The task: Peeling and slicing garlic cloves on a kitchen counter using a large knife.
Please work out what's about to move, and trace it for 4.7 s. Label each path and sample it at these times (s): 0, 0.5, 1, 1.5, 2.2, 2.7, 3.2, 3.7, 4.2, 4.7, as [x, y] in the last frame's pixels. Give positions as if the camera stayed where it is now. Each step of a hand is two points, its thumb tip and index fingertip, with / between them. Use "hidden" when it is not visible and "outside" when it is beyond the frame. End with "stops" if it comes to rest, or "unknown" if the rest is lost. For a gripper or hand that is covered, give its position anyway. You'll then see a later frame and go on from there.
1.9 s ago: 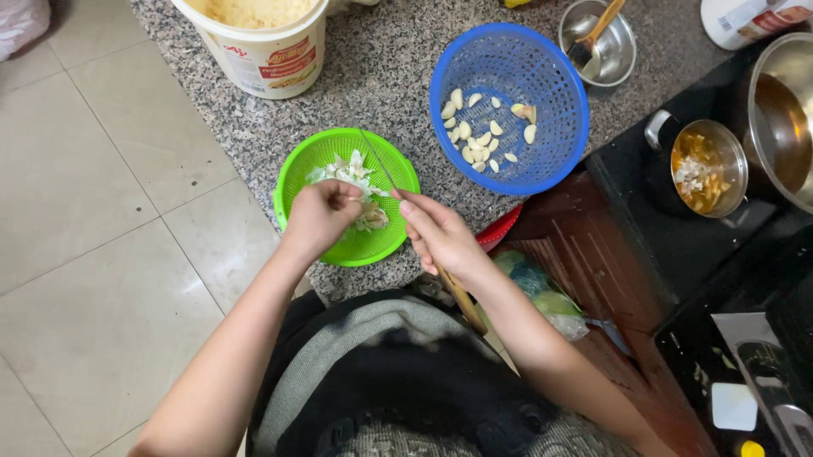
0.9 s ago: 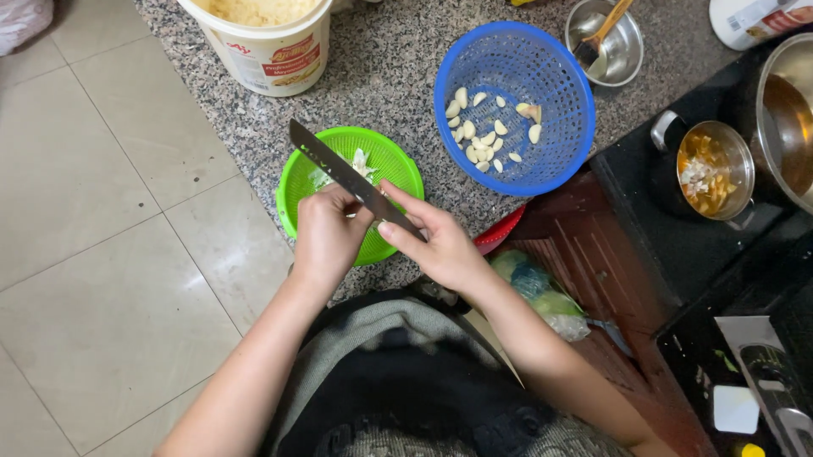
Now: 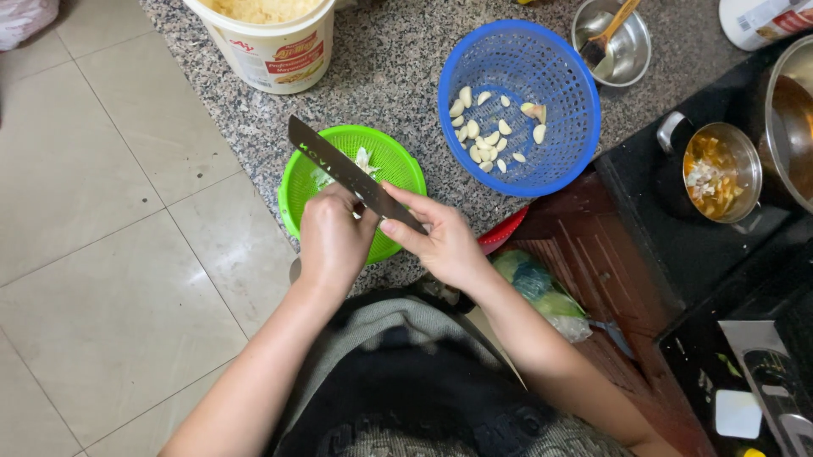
large knife with wooden handle: [386, 207] [409, 193] [422, 193] [423, 195] [405, 204] [407, 200] [401, 204] [408, 198] [413, 196] [423, 193]
small garlic clove: [379, 195] [384, 187] [369, 170] [370, 176] [378, 185] [379, 185] [377, 187] [381, 186] [381, 183] [369, 178]
left hand: [375, 203]/[370, 217] [388, 196]/[381, 187] [370, 177]/[373, 171] [371, 185]/[372, 178] [376, 192]/[377, 187] [375, 191]/[375, 189] [375, 191]/[374, 193] [379, 193]/[376, 189] [388, 190]/[382, 175] [361, 179]/[365, 168]
right hand: [384, 227]/[383, 184] [421, 183]/[395, 206] [441, 162]/[426, 214] [436, 151]/[420, 207] [414, 193]/[391, 195] [417, 195]/[396, 201] [412, 199]/[389, 190] [420, 191]/[396, 199] [423, 169]/[417, 207] [437, 157]/[424, 203]

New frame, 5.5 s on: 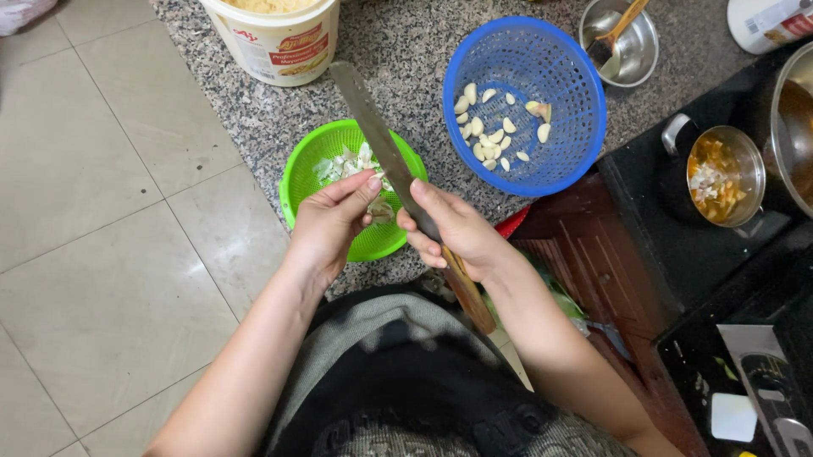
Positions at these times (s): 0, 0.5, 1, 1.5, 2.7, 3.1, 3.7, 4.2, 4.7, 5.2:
large knife with wooden handle: [409, 194] [410, 195] [417, 195] [413, 199] [408, 199] [407, 199] [406, 197] [430, 193] [413, 210] [416, 213]
small garlic clove: [379, 176] [381, 179] [381, 184] [379, 187] [371, 176] [373, 177] [375, 180] [374, 171] [497, 133] hidden
left hand: [379, 183]/[374, 176] [383, 184]/[374, 176] [377, 184]/[379, 182] [379, 191]/[379, 181] [362, 183]/[369, 174] [367, 184]/[373, 177] [365, 182]/[372, 175] [370, 174]/[373, 171] [500, 132]/[493, 127] [454, 113]/[461, 108]
right hand: [420, 179]/[407, 206] [423, 181]/[410, 204] [433, 178]/[423, 213] [427, 185]/[417, 211] [418, 187]/[408, 217] [415, 183]/[407, 209] [416, 176]/[408, 204] [437, 158]/[425, 199] [409, 214]/[405, 202] [410, 205]/[403, 194]

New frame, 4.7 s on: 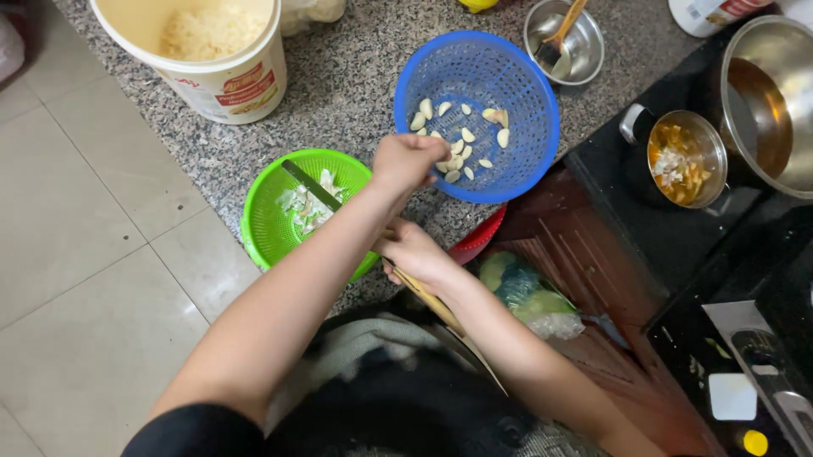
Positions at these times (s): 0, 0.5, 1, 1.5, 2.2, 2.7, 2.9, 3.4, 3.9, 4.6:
large knife with wooden handle: [373, 236] [374, 241] [395, 234] [386, 247] [341, 249] [335, 250] [333, 246] [335, 242] [334, 235] [350, 220]
plump garlic clove: [343, 241] [343, 241] [343, 241] [345, 242] [318, 231] [320, 232] [318, 233] [322, 240] [322, 238] [316, 211]
left hand: [449, 152]/[444, 147] [398, 140]/[406, 134] [308, 244]/[314, 241] [343, 252]/[337, 237] [325, 238]/[325, 224] [325, 235]/[320, 233] [325, 240]/[318, 233] [327, 235]/[321, 233] [329, 243]/[323, 229] [309, 219]/[309, 205]
right hand: [368, 242]/[367, 229] [364, 235]/[362, 223] [383, 208]/[377, 216] [377, 222]/[374, 236] [339, 255]/[339, 214] [332, 267]/[329, 214] [335, 269]/[330, 217] [334, 261]/[332, 219] [337, 250]/[333, 219] [369, 168]/[354, 229]

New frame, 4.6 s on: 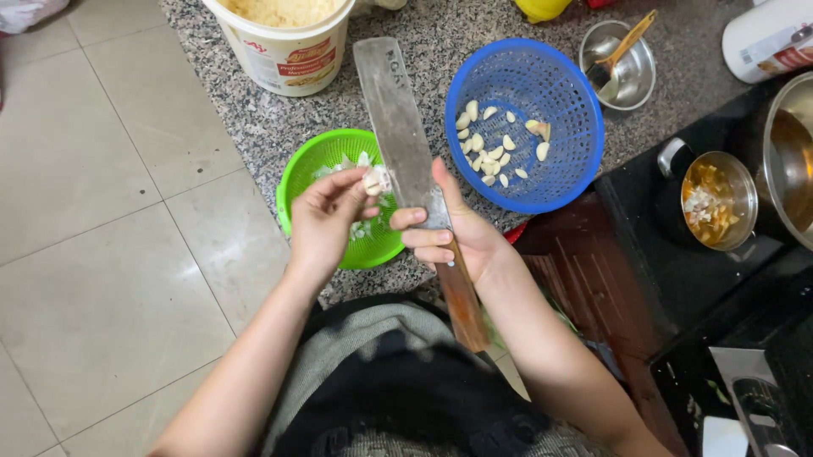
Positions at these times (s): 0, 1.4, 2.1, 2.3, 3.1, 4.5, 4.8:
large knife with wooden handle: [417, 192] [396, 214] [397, 216] [392, 217] [394, 214] [404, 207] [421, 208]
plump garlic clove: [373, 182] [361, 202] [365, 202] [363, 204] [362, 198] [369, 187] [360, 182]
left hand: [365, 188]/[366, 176] [373, 216]/[358, 200] [376, 220]/[361, 202] [374, 222]/[359, 203] [369, 214]/[357, 199] [371, 195]/[368, 186] [361, 191]/[360, 179]
right hand: [445, 144]/[419, 201] [400, 205]/[382, 192] [402, 204]/[380, 195] [399, 207]/[377, 195] [401, 205]/[377, 194] [412, 191]/[396, 205] [423, 181]/[412, 205]

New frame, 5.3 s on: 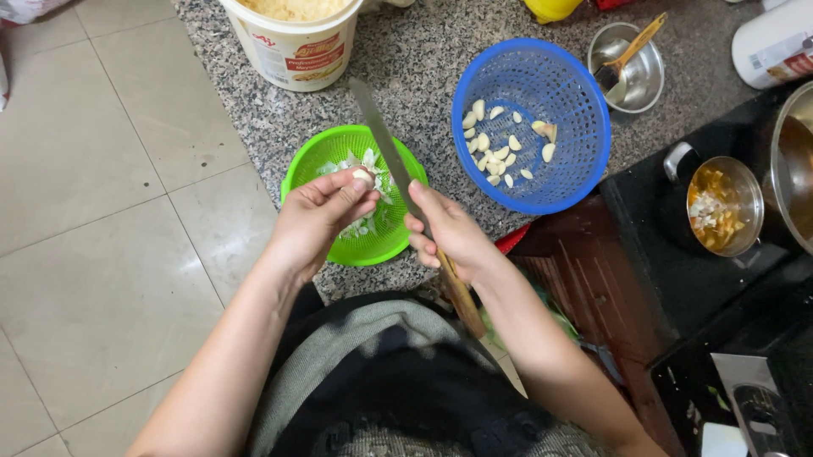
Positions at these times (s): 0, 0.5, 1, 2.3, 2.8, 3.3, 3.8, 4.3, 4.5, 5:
large knife with wooden handle: [414, 204] [395, 209] [421, 210] [402, 219] [420, 204] [393, 207] [419, 196] [411, 210] [397, 206] [396, 208]
plump garlic clove: [363, 178] [366, 187] [361, 185] [362, 181] [365, 181] [355, 179] [383, 194] [361, 188] [365, 193] [368, 196]
left hand: [361, 184]/[363, 173] [368, 194]/[368, 181] [355, 186]/[364, 176] [370, 189]/[365, 181] [375, 193]/[366, 181] [360, 184]/[358, 177] [381, 202]/[382, 185] [360, 195]/[360, 172] [364, 200]/[358, 176] [365, 204]/[365, 181]
right hand: [417, 181]/[401, 198] [403, 199]/[382, 187] [420, 175]/[407, 198] [395, 204]/[380, 182] [418, 175]/[399, 182] [396, 196]/[382, 180] [419, 170]/[402, 183] [412, 190]/[397, 205] [401, 196]/[384, 187] [400, 206]/[382, 182]

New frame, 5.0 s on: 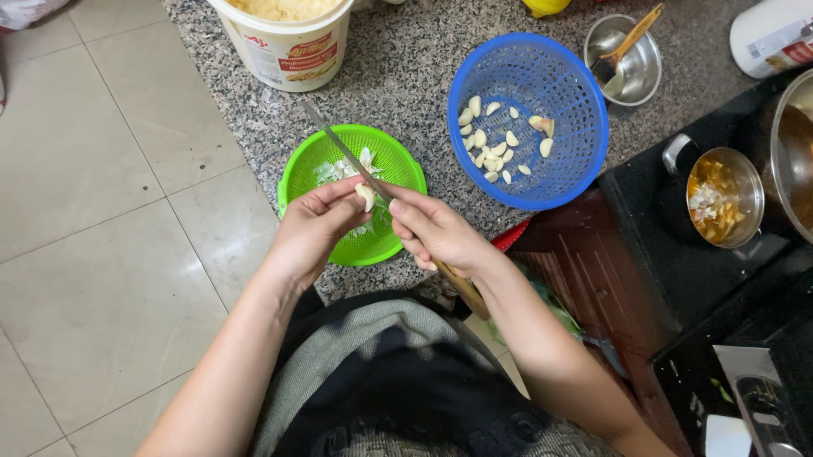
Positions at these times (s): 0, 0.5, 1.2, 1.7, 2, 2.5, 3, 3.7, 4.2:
plump garlic clove: [366, 196] [365, 192] [356, 182] [368, 183] [369, 184] [369, 193] [359, 188] [364, 184] [353, 181]
left hand: [363, 204]/[363, 180] [362, 202]/[360, 179] [354, 191]/[348, 181] [373, 193]/[366, 179] [375, 195]/[365, 181] [360, 200]/[364, 182] [365, 200]/[357, 186] [364, 193]/[366, 182] [339, 181]/[359, 191]
right hand: [398, 205]/[380, 182] [401, 193]/[385, 175] [401, 188]/[384, 187] [404, 191]/[381, 190] [403, 193]/[380, 189] [406, 188]/[390, 202] [413, 181]/[399, 201] [408, 186]/[387, 193] [404, 183]/[395, 206]

